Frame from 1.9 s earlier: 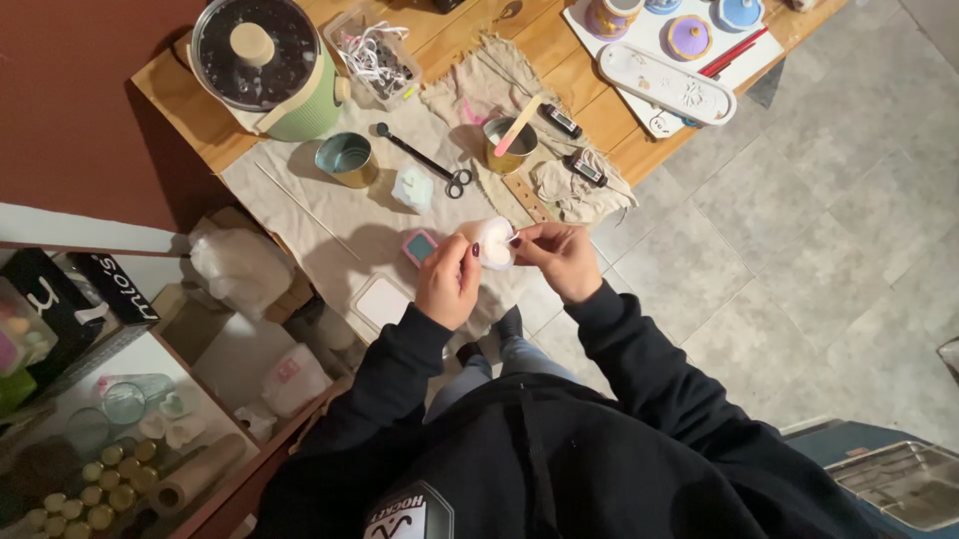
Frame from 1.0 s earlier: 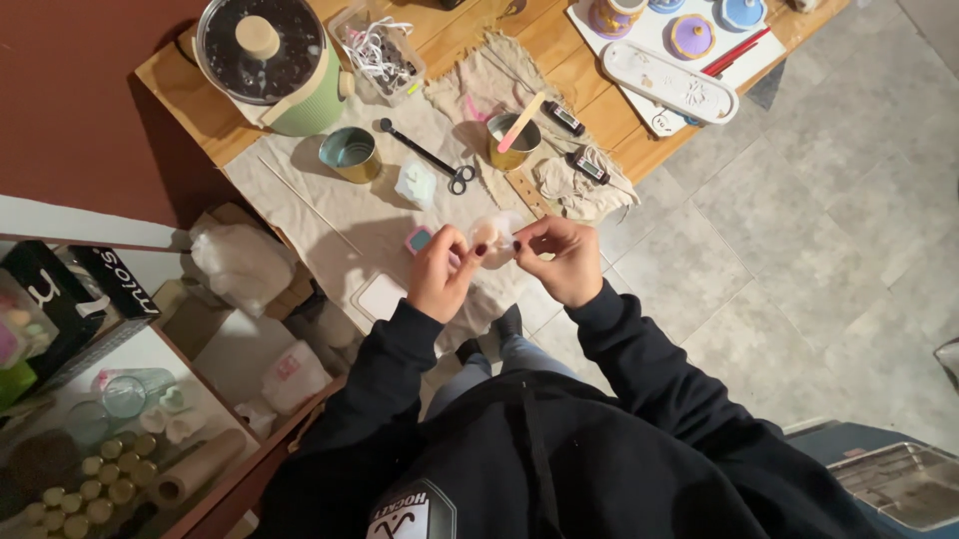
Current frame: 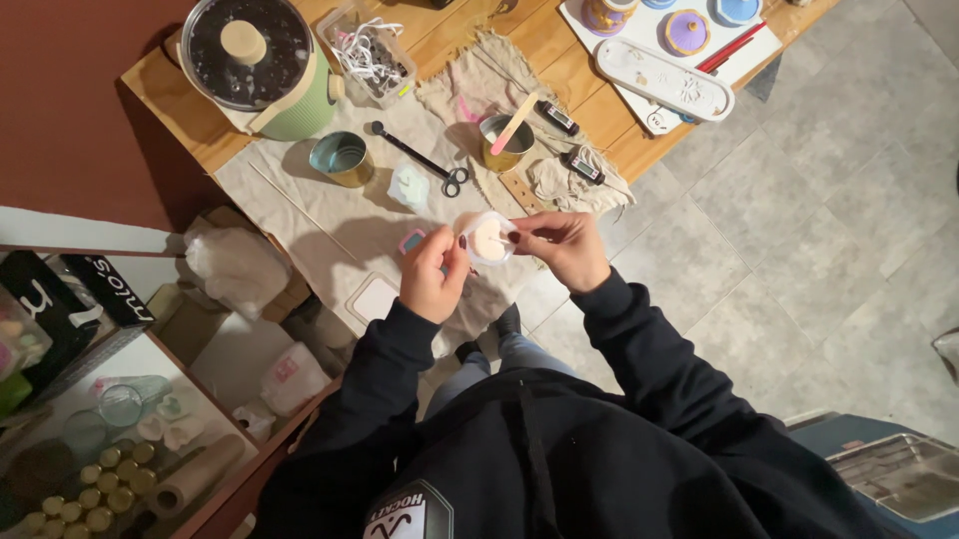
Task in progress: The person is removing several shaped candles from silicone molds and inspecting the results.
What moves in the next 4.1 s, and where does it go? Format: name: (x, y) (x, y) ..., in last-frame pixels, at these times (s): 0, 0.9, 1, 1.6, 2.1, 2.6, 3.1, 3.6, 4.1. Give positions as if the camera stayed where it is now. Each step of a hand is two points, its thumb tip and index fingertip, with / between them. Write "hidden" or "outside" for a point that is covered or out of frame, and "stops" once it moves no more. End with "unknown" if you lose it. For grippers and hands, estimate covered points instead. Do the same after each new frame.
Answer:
cream figurine candle: (489, 240) (485, 255) (487, 252) (482, 242) (470, 239) (472, 238) (484, 246) (484, 221) (488, 225)
left hand: (463, 244)/(454, 256) (474, 246)/(479, 209) (473, 240)/(476, 213) (458, 240)/(464, 213) (433, 234)/(430, 233) (426, 241)/(430, 238) (479, 246)/(481, 215) (454, 228)/(458, 213) (480, 239)/(465, 219)
right hand: (521, 238)/(514, 226) (508, 238)/(497, 229) (506, 233)/(494, 223) (512, 250)/(504, 230) (514, 232)/(510, 232) (520, 228)/(514, 230) (496, 221)/(491, 213) (495, 229)/(499, 208) (506, 230)/(502, 217)

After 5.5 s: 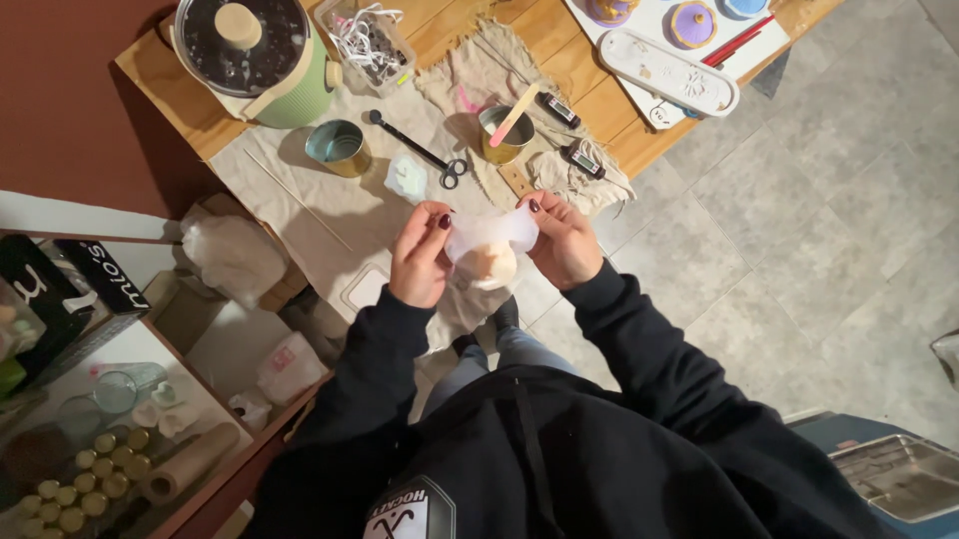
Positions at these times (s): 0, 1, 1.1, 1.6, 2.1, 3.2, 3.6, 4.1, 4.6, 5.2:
translucent white silicone mold: (490, 232) (478, 225) (479, 226) (476, 216) (475, 193) (470, 174) (463, 155) (336, 79) (356, 193) (453, 270)
cream figurine candle: (487, 265) hidden hidden hidden (484, 234) (493, 205) (495, 204) (503, 217) (461, 217) (457, 221)
left hand: (445, 222)/(447, 215) (462, 239)/(471, 232) (465, 239)/(468, 236) (458, 228)/(458, 230) (469, 210)/(463, 196) (478, 184)/(461, 164) (469, 170)/(455, 143) (351, 111)/(322, 74) (357, 225)/(342, 180) (420, 282)/(436, 245)
right hand: (534, 205)/(524, 206) (506, 242)/(489, 236) (503, 243)/(489, 238) (492, 232)/(482, 224) (500, 209)/(482, 181) (491, 225)/(506, 193) (490, 223)/(508, 192) (499, 231)/(513, 204) (452, 229)/(472, 207) (497, 249)/(472, 248)

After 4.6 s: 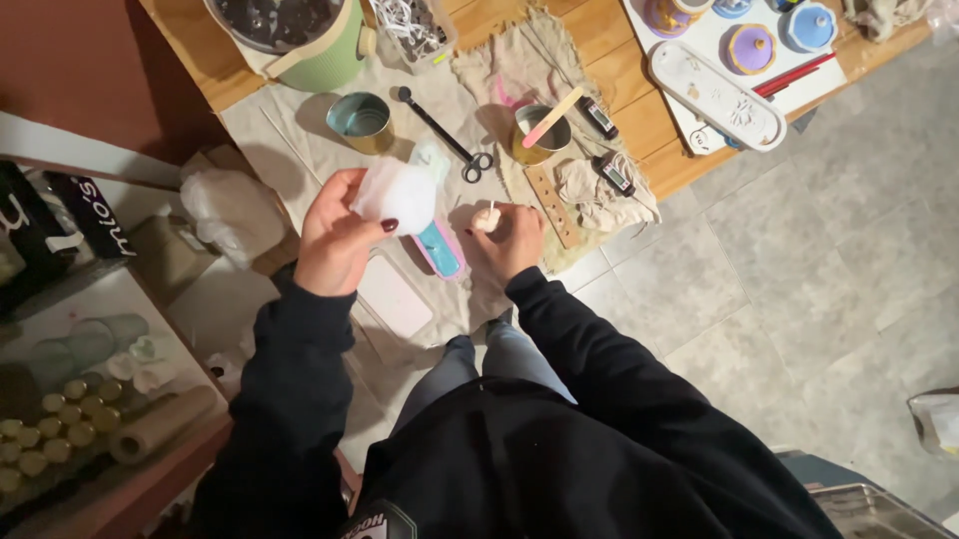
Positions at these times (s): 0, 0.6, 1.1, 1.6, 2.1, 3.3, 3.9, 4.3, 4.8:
translucent white silicone mold: (397, 196) (480, 278) (477, 295) (482, 275) (361, 198) stops
pink silicone mold: (437, 247) (437, 247) (437, 247) (437, 247) (437, 247) (438, 264) (449, 286) (447, 290) (455, 287)
blue car-shaped candle: (437, 247) (437, 247) (437, 247) (437, 247) (437, 247) (445, 264) (453, 288) (450, 293) (459, 288)
left hand: (389, 224)/(378, 174) (442, 287)/(462, 249) (471, 301)/(468, 277) (483, 316)/(470, 252) (381, 209)/(346, 177) (435, 292)/(430, 266) (441, 297)/(430, 276) (443, 299)/(428, 281) (436, 293)/(436, 281)
right hand: (474, 228)/(498, 209) (523, 260)/(496, 254) (489, 308)/(507, 297) (499, 257)/(511, 251) (488, 284)/(481, 275) (479, 272)/(464, 254) (485, 280)/(477, 263) (476, 294)/(473, 273) (491, 276)/(482, 264)

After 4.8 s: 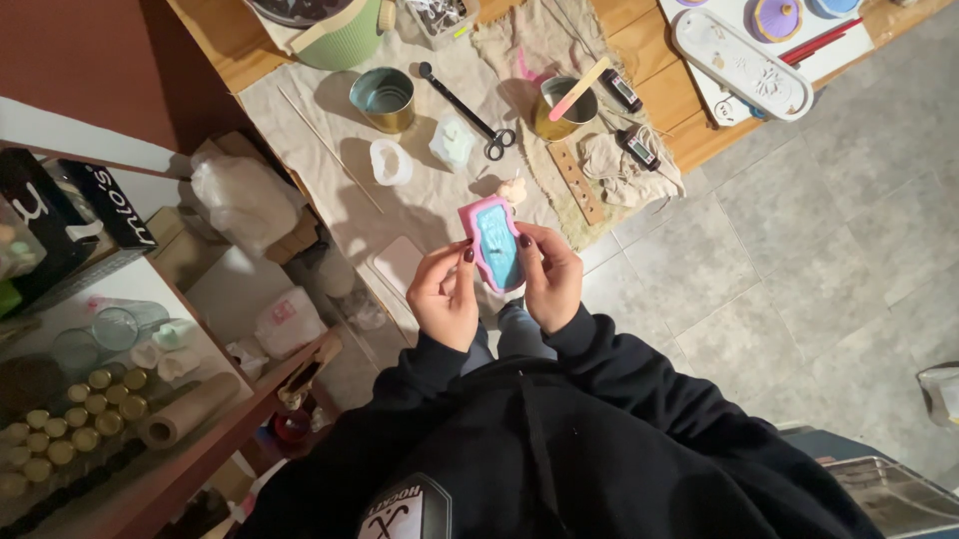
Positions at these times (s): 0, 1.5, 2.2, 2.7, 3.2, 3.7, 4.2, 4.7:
pink silicone mold: (493, 246) (504, 248) (504, 260) (512, 261) (508, 243) (513, 251) (501, 231) (512, 261)
blue car-shaped candle: (498, 247) (510, 249) (508, 263) (518, 259) (507, 243) (498, 259) (504, 249) (514, 266)
left hand: (470, 257)/(469, 245) (481, 251)/(487, 259) (471, 235)/(468, 241) (477, 236)/(469, 253) (461, 240)/(465, 264) (492, 235)/(493, 217) (489, 232)/(474, 214) (492, 236)/(490, 218)
right hand: (523, 241)/(513, 230) (535, 232)/(520, 218) (525, 228)/(514, 225) (529, 223)/(518, 230) (510, 277)/(519, 221) (526, 255)/(527, 188) (518, 241)/(522, 215) (526, 241)/(522, 225)

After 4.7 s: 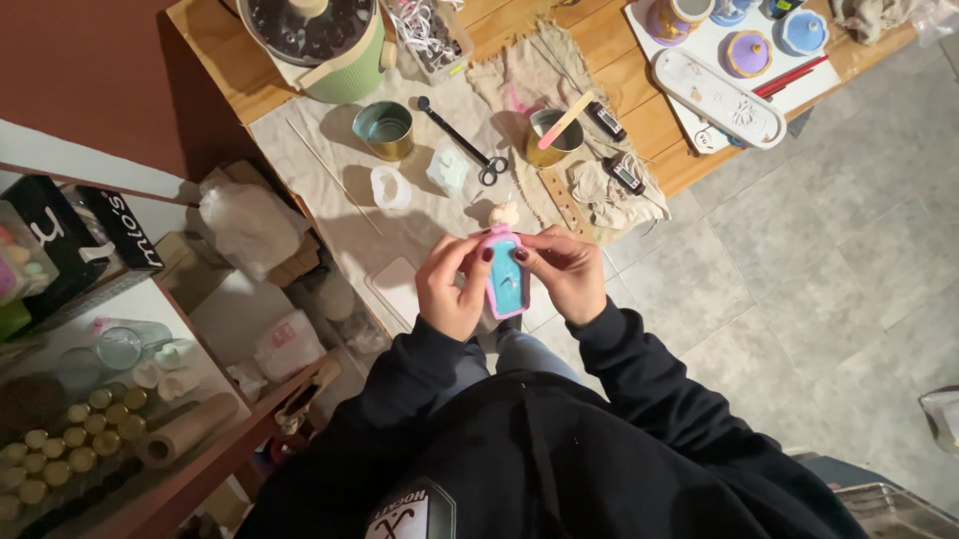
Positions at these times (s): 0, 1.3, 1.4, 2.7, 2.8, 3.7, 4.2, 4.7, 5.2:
pink silicone mold: (505, 273) (514, 269) (518, 277) (495, 261) (491, 262) (480, 261) (505, 252) (496, 251) (489, 267)
blue car-shaped candle: (506, 277) (517, 295) (519, 304) (514, 252) (509, 254) (499, 246) (512, 232) (520, 226) hidden
left hand: (487, 252)/(485, 235) (479, 260)/(495, 262) (484, 268)/(496, 272) (468, 215)/(482, 220) (463, 216)/(485, 210) (465, 221)/(501, 221) (470, 241)/(489, 245) (491, 276)/(467, 254) (473, 276)/(454, 276)
right hand: (521, 256)/(517, 241) (554, 254)/(542, 258) (558, 263)/(547, 267) (522, 234)/(514, 234) (528, 234)/(526, 240) (511, 300)/(503, 296) (533, 248)/(535, 248) (537, 240)/(538, 244) (502, 275)/(519, 253)

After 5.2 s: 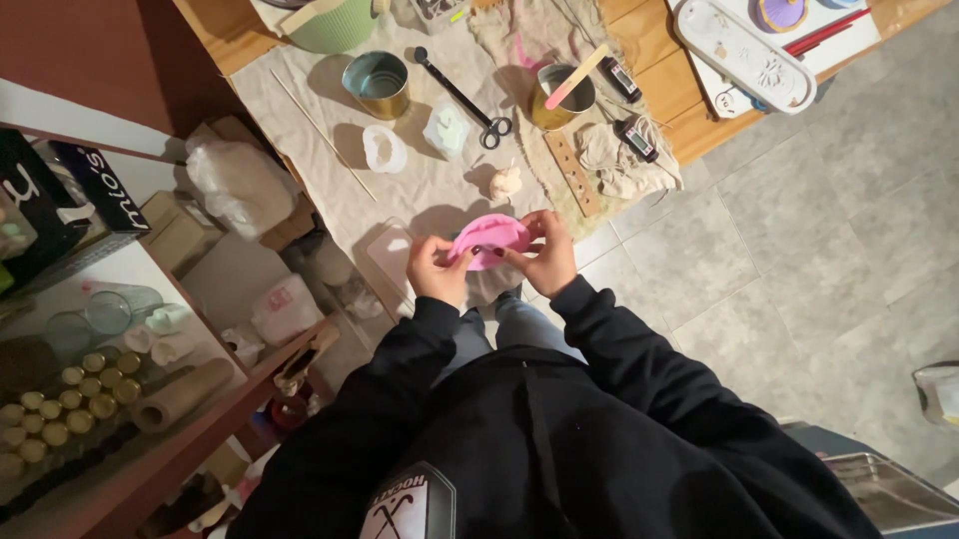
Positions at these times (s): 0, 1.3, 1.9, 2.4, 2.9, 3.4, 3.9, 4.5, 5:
pink silicone mold: (490, 241) (505, 234) (497, 234) (488, 216) (479, 218) (523, 202) (591, 268) (587, 294) (580, 299)
blue car-shaped candle: hidden (481, 226) hidden hidden (451, 224) (447, 234) (464, 230) (495, 203) (522, 237)
left hand: (473, 249)/(452, 249) (498, 255)/(489, 256) (478, 233)/(466, 235) (459, 240)/(457, 214) (478, 245)/(453, 192) (453, 245)/(444, 200) (440, 226)/(453, 180) (471, 203)/(475, 146) (485, 242)/(503, 146)
right hand: (504, 250)/(522, 227) (505, 229)/(527, 225) (512, 235)/(529, 228) (517, 213)/(520, 215) (509, 227)/(498, 227) (558, 197)/(548, 199) (621, 276)/(606, 265) (605, 272)/(572, 254) (518, 295)/(571, 250)

